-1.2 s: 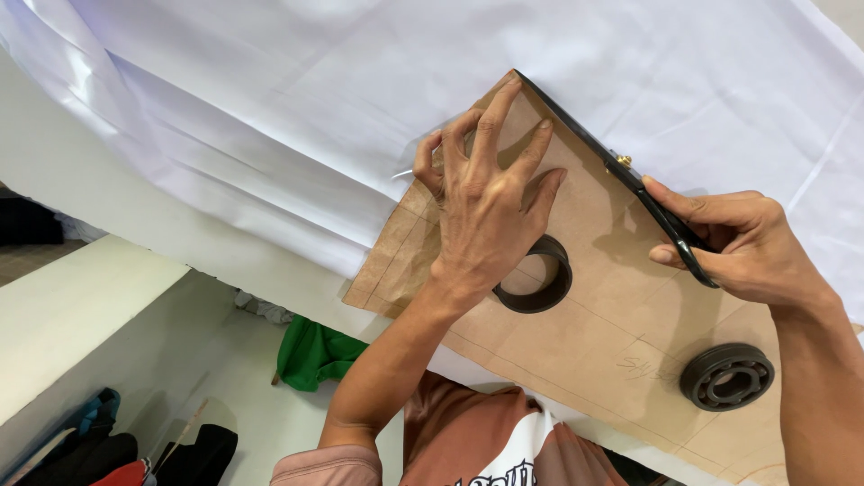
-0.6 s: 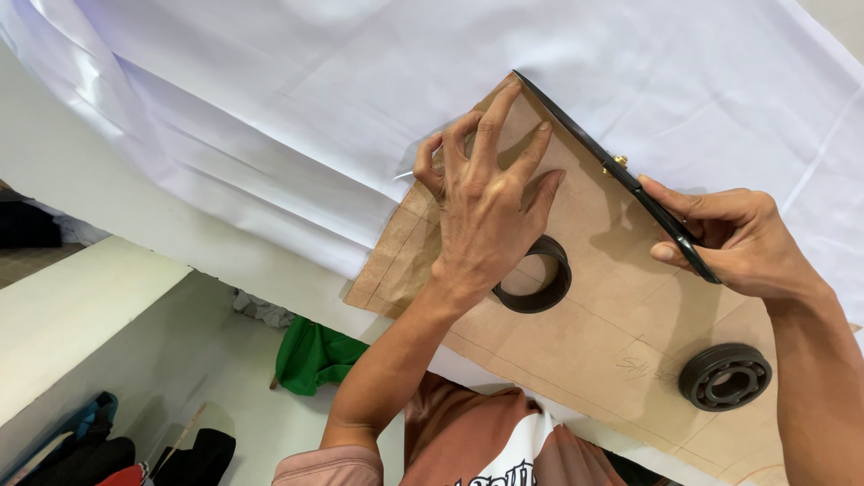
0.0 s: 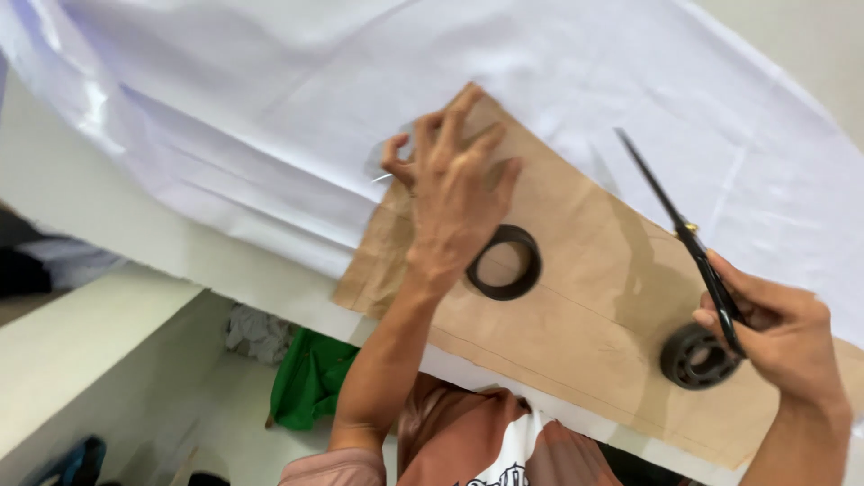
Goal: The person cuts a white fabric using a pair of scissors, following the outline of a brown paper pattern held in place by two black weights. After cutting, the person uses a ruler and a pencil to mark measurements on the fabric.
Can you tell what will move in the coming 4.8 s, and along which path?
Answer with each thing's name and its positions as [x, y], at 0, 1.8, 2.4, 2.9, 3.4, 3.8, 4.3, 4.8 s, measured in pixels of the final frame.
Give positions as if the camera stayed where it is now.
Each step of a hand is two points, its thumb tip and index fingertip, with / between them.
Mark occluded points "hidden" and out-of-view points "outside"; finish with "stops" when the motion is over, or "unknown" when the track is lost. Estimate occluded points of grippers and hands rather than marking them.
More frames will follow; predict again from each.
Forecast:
yellow ruler: hidden hidden hidden [745, 302] [411, 279] [233, 274] [410, 178] [450, 180]
orange pencil: hidden hidden hidden [736, 324] [412, 333] [252, 316] [53, 246] [63, 237]
left hand: [512, 161]/[507, 135] outside outside outside/[639, 436] [418, 385]/[419, 380] [251, 293]/[275, 335] [51, 243]/[43, 200] [64, 227]/[55, 200]

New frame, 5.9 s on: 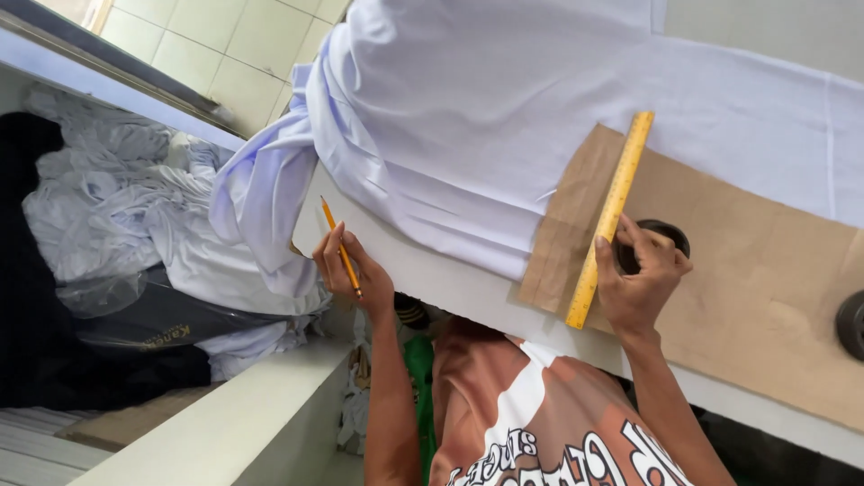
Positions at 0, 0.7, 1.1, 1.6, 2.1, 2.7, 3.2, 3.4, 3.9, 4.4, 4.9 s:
yellow ruler: [609, 219] [609, 211] [590, 206] [584, 203] [585, 203] [582, 202] stops
right hand: [600, 237]/[622, 218] [600, 251]/[612, 231] [569, 250]/[588, 223] [563, 251]/[581, 220] [566, 251]/[590, 216] [564, 249]/[584, 213] [564, 248]/[582, 213] stops

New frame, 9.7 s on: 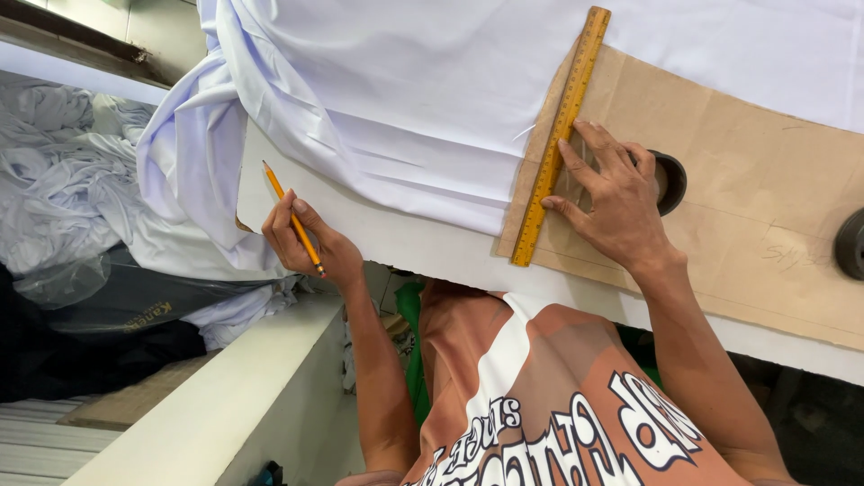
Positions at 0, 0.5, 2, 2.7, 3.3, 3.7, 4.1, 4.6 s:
yellow ruler: [560, 136] [561, 136] [561, 135] [560, 135] [561, 134] [560, 136] [560, 137] [554, 154]
orange pencil: [294, 219] [294, 218] [294, 219] [293, 219] [294, 217] [294, 217] [296, 218] [355, 202]
left hand: [292, 205]/[288, 194] [293, 205]/[287, 193] [293, 205]/[288, 194] [293, 205]/[290, 195] [294, 203]/[290, 193] [293, 202]/[291, 194] [292, 205]/[289, 193] [360, 185]/[361, 164]
right hand: [540, 201]/[559, 148] [539, 201]/[559, 147] [540, 201]/[559, 148] [539, 201]/[559, 149] [539, 199]/[559, 149] [539, 201]/[563, 143] [539, 200]/[566, 130] [544, 198]/[567, 127]

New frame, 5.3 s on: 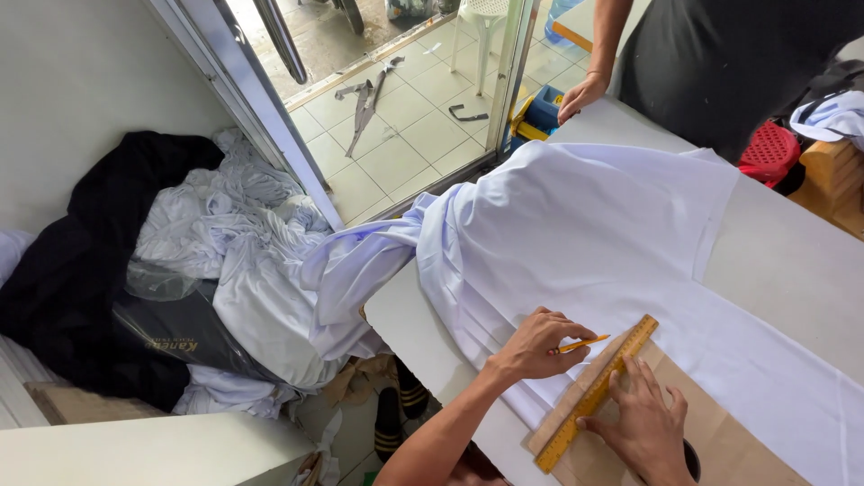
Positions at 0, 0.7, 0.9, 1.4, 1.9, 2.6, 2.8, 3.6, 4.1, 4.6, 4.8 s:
orange pencil: [578, 344] [581, 360] [572, 344] [578, 365] [571, 360] [580, 370] [579, 372] [587, 352] [574, 338] stops
left hand: [588, 349]/[593, 341] [588, 365]/[597, 364] [578, 346]/[588, 341] [583, 370]/[594, 365] [576, 363]/[587, 358] [585, 375]/[595, 370] [588, 376]/[597, 372] [595, 357]/[604, 349] [578, 343]/[584, 345] [582, 346]/[590, 343] [585, 346]/[592, 343]

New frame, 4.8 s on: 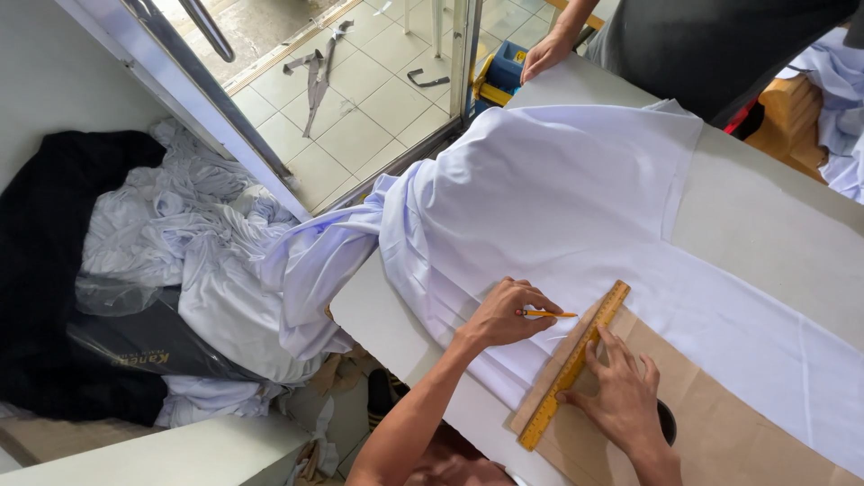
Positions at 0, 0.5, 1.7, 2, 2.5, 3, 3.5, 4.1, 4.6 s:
orange pencil: [547, 313] [547, 314] [556, 314] [555, 330] [555, 329] [555, 329] [559, 326] [564, 323] [568, 320]
left hand: [554, 318]/[561, 315] [552, 326]/[559, 314] [565, 325]/[574, 318] [563, 339]/[571, 328] [565, 333]/[578, 329] [566, 333]/[576, 328] [571, 331]/[579, 323] [575, 326]/[584, 318] [580, 330]/[585, 317]

